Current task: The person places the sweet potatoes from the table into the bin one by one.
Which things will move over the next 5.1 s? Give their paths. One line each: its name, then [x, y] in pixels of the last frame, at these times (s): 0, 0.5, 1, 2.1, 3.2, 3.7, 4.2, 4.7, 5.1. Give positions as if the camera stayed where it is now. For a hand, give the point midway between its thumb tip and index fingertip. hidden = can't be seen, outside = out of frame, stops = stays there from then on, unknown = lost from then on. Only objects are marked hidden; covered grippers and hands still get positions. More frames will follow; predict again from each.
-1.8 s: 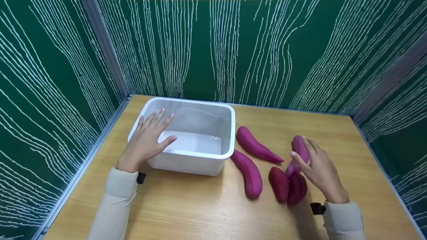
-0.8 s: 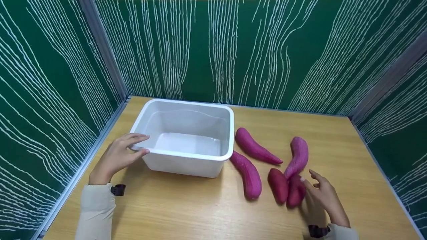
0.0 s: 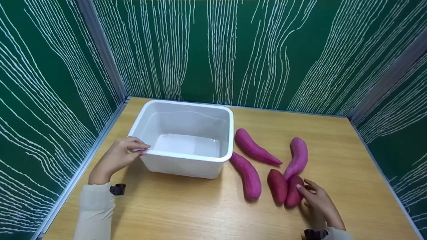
short dark red sweet potato: [294, 191] [294, 191] [294, 191] [295, 191] [293, 176] [288, 166] [283, 154] [275, 144] [266, 135]
right hand: [309, 180] [307, 180] [308, 181] [309, 184] [307, 167] [302, 157] [297, 144] [288, 133] [278, 126]

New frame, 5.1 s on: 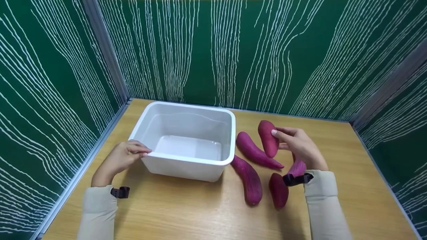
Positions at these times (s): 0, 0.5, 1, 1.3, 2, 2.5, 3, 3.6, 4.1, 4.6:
short dark red sweet potato: [269, 139] [258, 135] [248, 130] [241, 126] [228, 123] [224, 123] [222, 122] [191, 152] hidden hidden
right hand: [281, 129] [270, 125] [258, 121] [250, 117] [236, 114] [233, 113] [231, 113] [234, 116] [235, 117] [241, 118]

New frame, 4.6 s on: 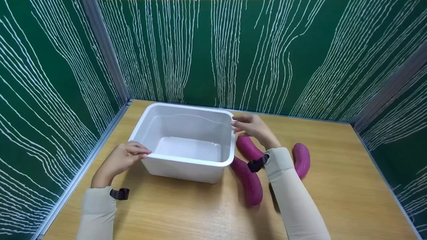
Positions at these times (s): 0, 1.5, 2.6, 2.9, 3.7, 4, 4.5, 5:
right hand: [241, 120] [280, 128] [315, 141] [318, 145] [321, 158] [317, 160] [314, 162] [314, 162]

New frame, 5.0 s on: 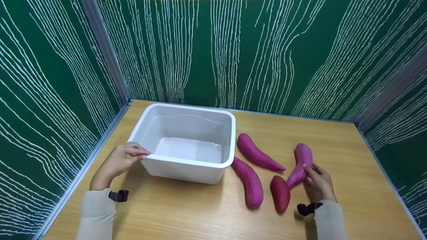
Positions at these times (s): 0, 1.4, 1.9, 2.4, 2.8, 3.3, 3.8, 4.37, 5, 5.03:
long curved light purple sweet potato: [302, 164] [303, 164] [303, 164] [302, 164] [302, 164] [304, 164] [305, 164] [306, 160] [302, 154] [302, 154]
right hand: [316, 163] [316, 163] [317, 163] [315, 163] [316, 163] [318, 162] [319, 160] [320, 155] [316, 149] [316, 149]

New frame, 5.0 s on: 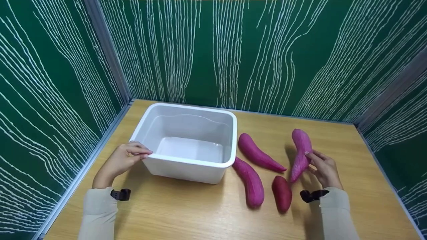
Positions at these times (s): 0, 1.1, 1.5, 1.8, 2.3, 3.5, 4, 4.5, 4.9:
long curved light purple sweet potato: [303, 154] [287, 145] [279, 143] [276, 141] [271, 136] [254, 126] [246, 126] [238, 125] [233, 126]
right hand: [316, 150] [301, 140] [293, 136] [289, 134] [284, 128] [265, 117] [256, 116] [248, 115] [242, 114]

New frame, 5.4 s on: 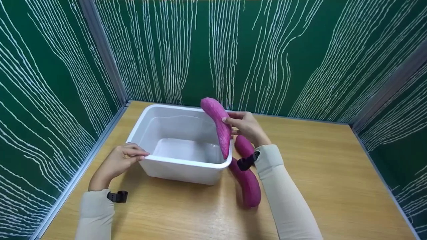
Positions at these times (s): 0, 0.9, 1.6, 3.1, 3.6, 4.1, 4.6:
long curved light purple sweet potato: [222, 126] [216, 127] [215, 128] [178, 148] stops
right hand: [232, 116] [224, 117] [225, 117] [229, 118] [235, 118] [239, 121] [245, 127]

